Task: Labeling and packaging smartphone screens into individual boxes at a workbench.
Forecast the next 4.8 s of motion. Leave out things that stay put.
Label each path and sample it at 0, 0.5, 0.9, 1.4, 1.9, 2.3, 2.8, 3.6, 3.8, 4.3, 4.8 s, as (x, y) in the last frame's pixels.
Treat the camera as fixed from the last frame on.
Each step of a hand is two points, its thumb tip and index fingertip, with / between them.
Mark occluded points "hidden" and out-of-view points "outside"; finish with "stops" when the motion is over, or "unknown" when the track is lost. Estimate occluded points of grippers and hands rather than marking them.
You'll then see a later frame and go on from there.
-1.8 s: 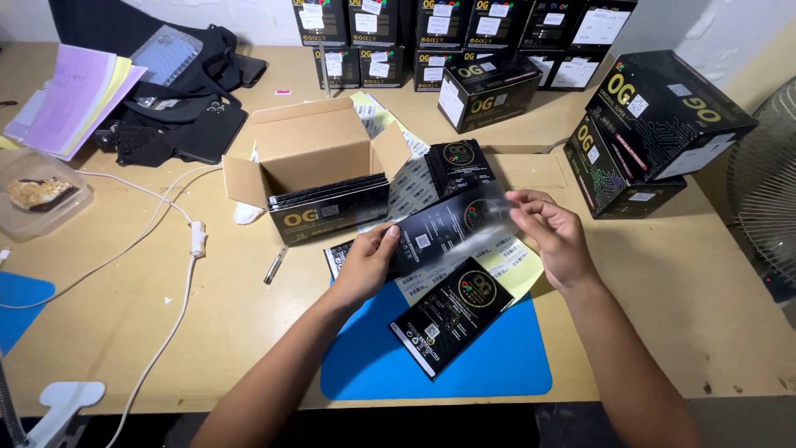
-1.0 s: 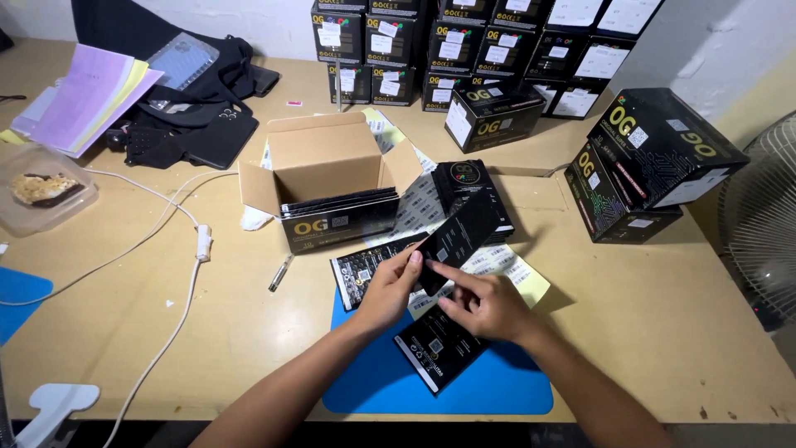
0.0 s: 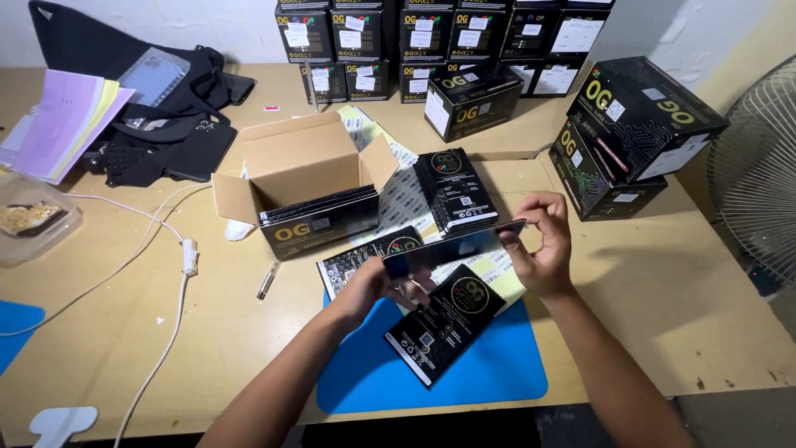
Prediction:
smartphone screen with orange flex cable: (453, 249) (452, 283) (398, 216) (404, 227) (406, 225) (406, 227) (406, 227) (411, 230) stops
left hand: (401, 257)/(432, 272) (438, 311)/(443, 319) (396, 251)/(402, 225) (396, 254)/(398, 228) (399, 255)/(401, 229) (399, 254)/(400, 231) (399, 256)/(402, 231) stops
right hand: (501, 230)/(512, 228) (472, 244)/(480, 246) (484, 256)/(489, 264) (508, 258)/(507, 251) (512, 253)/(506, 250) (508, 254)/(504, 252) (512, 258)/(506, 256) stops

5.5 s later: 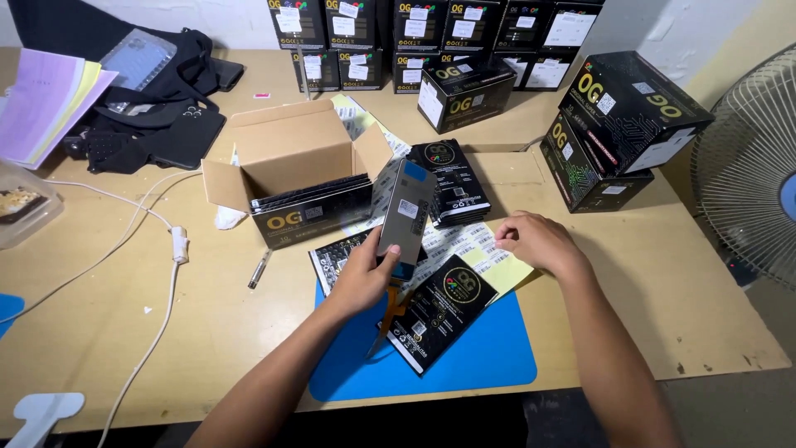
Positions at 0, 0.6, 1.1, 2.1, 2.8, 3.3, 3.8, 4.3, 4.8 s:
smartphone screen with orange flex cable: (407, 219) (408, 221) (412, 224) (410, 222) (412, 225) (415, 225) (418, 230) stops
left hand: (399, 246)/(400, 224) (401, 247)/(401, 226) (405, 250)/(402, 232) (404, 249)/(400, 230) (404, 251)/(403, 233) (407, 255)/(405, 235) (409, 258)/(398, 238) (411, 257)/(397, 236) (413, 259)/(402, 241)

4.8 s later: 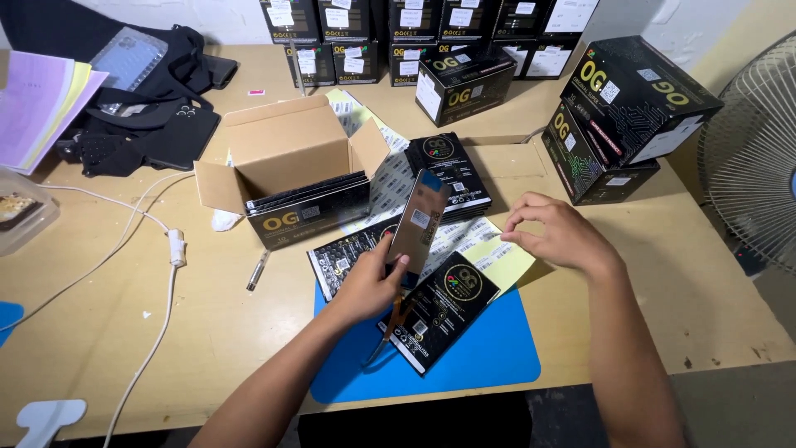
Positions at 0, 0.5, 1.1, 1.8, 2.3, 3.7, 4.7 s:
smartphone screen with orange flex cable: (418, 228) (429, 228) (436, 226) (440, 229) stops
small white barcode sticker: (505, 236) (438, 241) (432, 240) (435, 242) (435, 242) (439, 247) (435, 241)
left hand: (411, 258)/(400, 239) (418, 263)/(418, 245) (421, 269)/(425, 256) (419, 272)/(426, 258) (419, 274)/(426, 256) (420, 279)/(428, 257) (422, 269)/(430, 251)
right hand: (512, 241)/(512, 239) (450, 248)/(452, 244) (441, 243)/(443, 245) (442, 245)/(448, 242) (443, 244)/(448, 241) (448, 250)/(456, 254) (441, 236)/(442, 228)

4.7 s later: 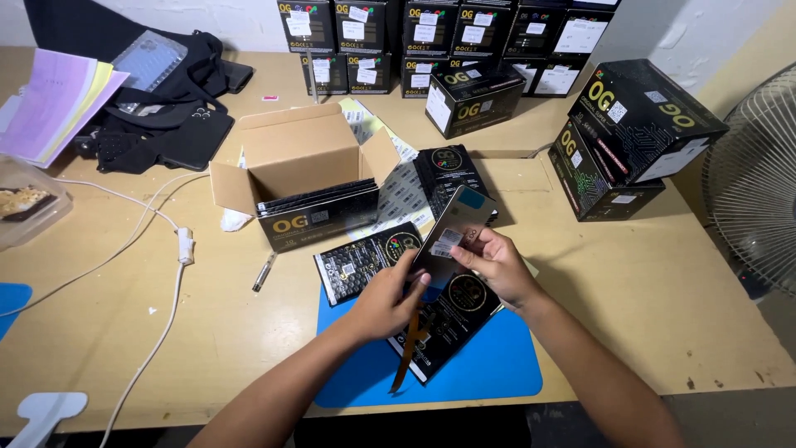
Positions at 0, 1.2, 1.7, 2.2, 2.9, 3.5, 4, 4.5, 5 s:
smartphone screen with orange flex cable: (451, 238) (443, 263) (394, 247) (430, 278) (437, 290) (436, 291) (437, 291) (434, 288) (440, 293)
marker pen: (264, 271) (264, 271) (264, 271) (264, 271) (279, 290) (293, 306) (197, 237) (408, 235) (486, 264)
small white barcode sticker: (442, 250) (436, 266) (395, 249) (429, 278) (436, 291) stops
left hand: (428, 278)/(436, 260) (442, 273)/(441, 267) (381, 238)/(390, 232) (431, 274)/(427, 259) (255, 252)/(246, 255) (304, 306)/(288, 317) (180, 249)/(185, 271) (398, 269)/(382, 271) (425, 297)/(425, 272)
right hand: (447, 246)/(448, 238) (452, 259)/(444, 225) (474, 242)/(468, 235) (464, 247)/(453, 228) (443, 265)/(439, 258) (450, 266)/(442, 255) (445, 265)/(438, 257) (444, 274)/(449, 248) (474, 247)/(463, 223)

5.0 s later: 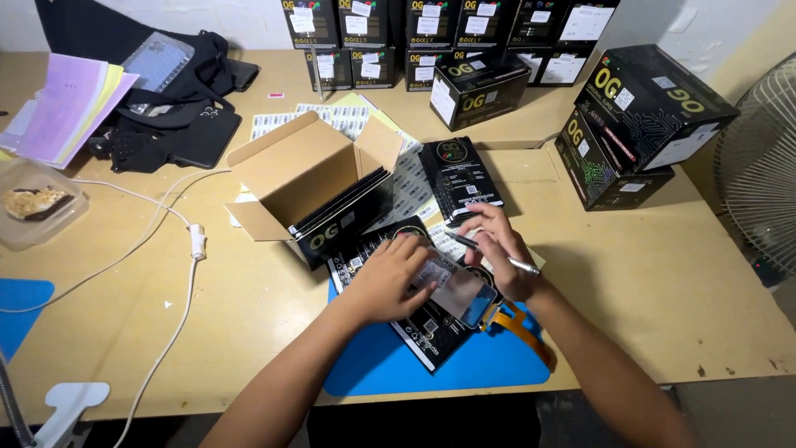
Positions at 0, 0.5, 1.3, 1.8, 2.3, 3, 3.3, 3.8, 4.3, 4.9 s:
smartphone screen with orange flex cable: (448, 284) (446, 283) (447, 286) (447, 287) (446, 286) (446, 287) (451, 286) (462, 270) (473, 229) (463, 227)
marker pen: (494, 254) (501, 238) (493, 235) (496, 250) (491, 247) (500, 230) (469, 239) hidden hidden hidden
small white barcode sticker: (440, 282) (440, 282) (440, 283) (439, 284) (439, 284) (439, 284) (442, 284) (458, 270) (470, 228) (460, 230)
left hand: (433, 287)/(433, 263) (434, 294)/(426, 243) (433, 296)/(423, 242) (433, 296)/(422, 243) (433, 296)/(421, 244) (433, 299)/(421, 244) (427, 309)/(424, 242) (436, 281)/(423, 224) (448, 308)/(440, 278) (443, 268)/(438, 278)
right hand: (482, 237)/(470, 214) (461, 234)/(483, 257) (459, 237)/(458, 244) (451, 264)/(462, 263) (449, 264)/(459, 264) (465, 250)/(481, 259) (479, 246)/(490, 228) (467, 261)/(453, 204) (485, 224)/(495, 178) (484, 224)/(493, 201)

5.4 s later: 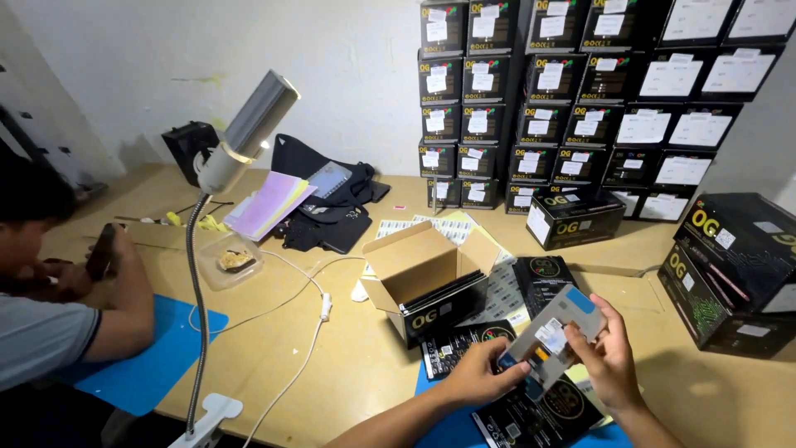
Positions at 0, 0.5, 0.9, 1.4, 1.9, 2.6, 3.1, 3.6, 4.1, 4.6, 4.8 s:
smartphone screen with orange flex cable: (551, 341) (554, 344) (553, 348) (553, 343) (562, 348) (555, 350) (509, 303) (523, 305) (540, 326) (559, 336) (574, 333)
left hand: (529, 369)/(525, 363) (530, 389)/(531, 368) (531, 387)/(524, 372) (537, 388)/(528, 349) (545, 379)/(558, 381) (529, 382)/(551, 382) (475, 306)/(479, 306) (487, 309)/(486, 295) (506, 331)/(506, 326) (528, 359)/(547, 362) (520, 356)/(545, 327)
right hand: (572, 330)/(592, 297) (575, 318)/(592, 298) (571, 320)/(584, 302) (574, 324)/(588, 298) (575, 329)/(586, 304) (565, 329)/(576, 306) (572, 328)/(576, 305) (588, 324)/(589, 313) (568, 349)/(552, 330) (562, 322)/(566, 328) (574, 320)/(589, 307)

